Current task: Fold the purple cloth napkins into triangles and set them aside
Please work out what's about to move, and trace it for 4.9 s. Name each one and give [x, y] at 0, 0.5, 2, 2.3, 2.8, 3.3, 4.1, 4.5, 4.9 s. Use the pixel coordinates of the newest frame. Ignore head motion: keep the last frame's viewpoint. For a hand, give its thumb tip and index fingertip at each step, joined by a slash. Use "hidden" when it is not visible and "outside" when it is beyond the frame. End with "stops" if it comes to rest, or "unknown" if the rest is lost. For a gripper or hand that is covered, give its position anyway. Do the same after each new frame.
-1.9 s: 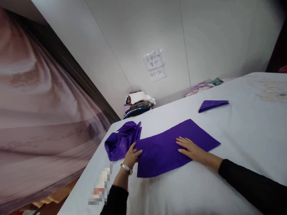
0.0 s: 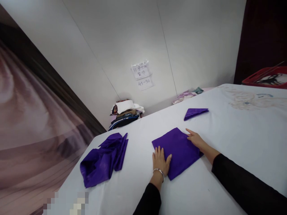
left hand: [170, 154]/[162, 148] [169, 151]/[160, 145] [190, 181]/[178, 160] [193, 192]/[180, 166] [194, 192]/[181, 165] [185, 181]/[175, 161] [167, 149]/[159, 143] [159, 150]/[156, 142] [177, 169]/[171, 157]
right hand: [188, 139]/[186, 129] [189, 137]/[188, 128] [174, 155]/[169, 145] [157, 164]/[153, 153] [146, 148]/[146, 140] [153, 142]/[153, 134] [173, 129]/[175, 124] [159, 175]/[156, 154] [174, 157]/[174, 145]

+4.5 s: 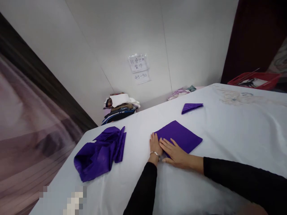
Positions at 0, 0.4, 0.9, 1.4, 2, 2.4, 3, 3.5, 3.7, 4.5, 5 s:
purple cloth napkin: [178, 138] [178, 138] [178, 138] [178, 138] [178, 138] [177, 140] [171, 147] [164, 157] [163, 157] [156, 166] [154, 166]
left hand: [160, 140]/[156, 134] [178, 156]/[171, 147] [181, 152]/[173, 143] [178, 152]/[170, 144] [167, 166]/[173, 156] [172, 161]/[178, 156] [165, 170]/[169, 158] [152, 177]/[161, 167] [152, 180]/[158, 167] [152, 200]/[155, 198] [146, 204]/[149, 203]
right hand: [164, 161]/[159, 144] [175, 146]/[174, 136] [193, 138]/[191, 130] [193, 139]/[191, 130] [188, 149]/[182, 138] [184, 164]/[175, 152] [186, 165]/[179, 165] [189, 155]/[181, 155] [191, 156]/[182, 157] [158, 154]/[158, 153] [150, 154]/[148, 152]

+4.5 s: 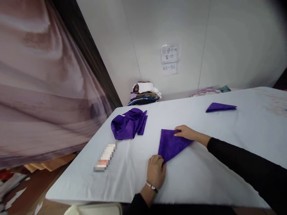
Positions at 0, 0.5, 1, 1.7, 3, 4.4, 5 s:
purple cloth napkin: [172, 143] [169, 143] [168, 143] [168, 142] [170, 141] [172, 137] [172, 137]
left hand: [163, 165]/[166, 165] [158, 165]/[161, 166] [159, 166]/[160, 166] [157, 165]/[159, 166] [163, 153]/[163, 146] [172, 142]/[166, 135] [172, 142]/[166, 135]
right hand: [174, 135]/[174, 135] [166, 135]/[164, 133] [165, 133]/[163, 129] [164, 133]/[163, 128] [164, 132]/[163, 127] [191, 127]/[189, 124] [173, 140]/[171, 131]

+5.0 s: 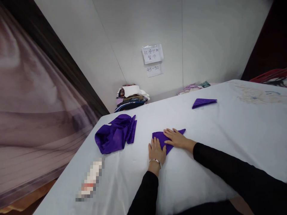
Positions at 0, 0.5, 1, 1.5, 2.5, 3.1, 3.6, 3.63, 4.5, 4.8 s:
purple cloth napkin: [163, 139] [163, 139] [163, 144] [163, 145] [163, 146] [161, 147] [160, 147] [160, 147] [160, 147] [160, 144]
left hand: [164, 146]/[158, 139] [165, 145]/[159, 139] [154, 155]/[153, 152] [158, 157]/[155, 160] [156, 157]/[154, 157] [154, 158]/[152, 158] [152, 159]/[151, 159] [152, 159]/[151, 159] [149, 158]/[148, 150] [164, 151]/[156, 143]
right hand: [165, 143]/[162, 133] [175, 133]/[174, 126] [176, 135]/[174, 129] [176, 136]/[174, 132] [176, 142]/[174, 133] [178, 144]/[176, 135] [177, 142]/[175, 136] [177, 142]/[175, 136] [155, 158]/[152, 146] [157, 155]/[151, 146]

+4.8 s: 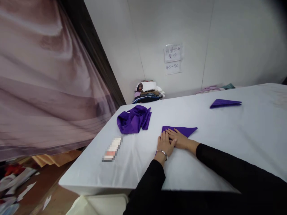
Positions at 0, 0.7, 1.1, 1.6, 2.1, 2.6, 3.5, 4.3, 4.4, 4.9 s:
left hand: [176, 139]/[168, 132] [179, 146]/[170, 135] [168, 142]/[168, 135] [169, 145]/[165, 136] [150, 146]/[150, 145] [148, 147]/[151, 145] [176, 135]/[171, 127] [172, 133]/[168, 126] [173, 132]/[168, 126] [162, 133]/[159, 128]
right hand: [168, 142]/[163, 133] [192, 130]/[189, 125] [195, 142]/[192, 135] [176, 145]/[171, 135] [180, 142]/[174, 133] [181, 142]/[175, 133] [180, 143]/[174, 133] [171, 134]/[168, 126] [173, 134]/[170, 127] unknown

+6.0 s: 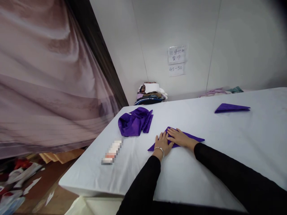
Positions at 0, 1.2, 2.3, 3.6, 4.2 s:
purple cloth napkin: [171, 139] [184, 149] [187, 148] stops
left hand: [173, 142]/[168, 133] [188, 174]/[187, 175] [173, 146]/[172, 140] [168, 143]/[169, 140] unknown
right hand: [167, 139]/[165, 132] [187, 172]/[181, 170] [192, 138]/[191, 130] [195, 137]/[191, 130] [194, 133]/[192, 127]

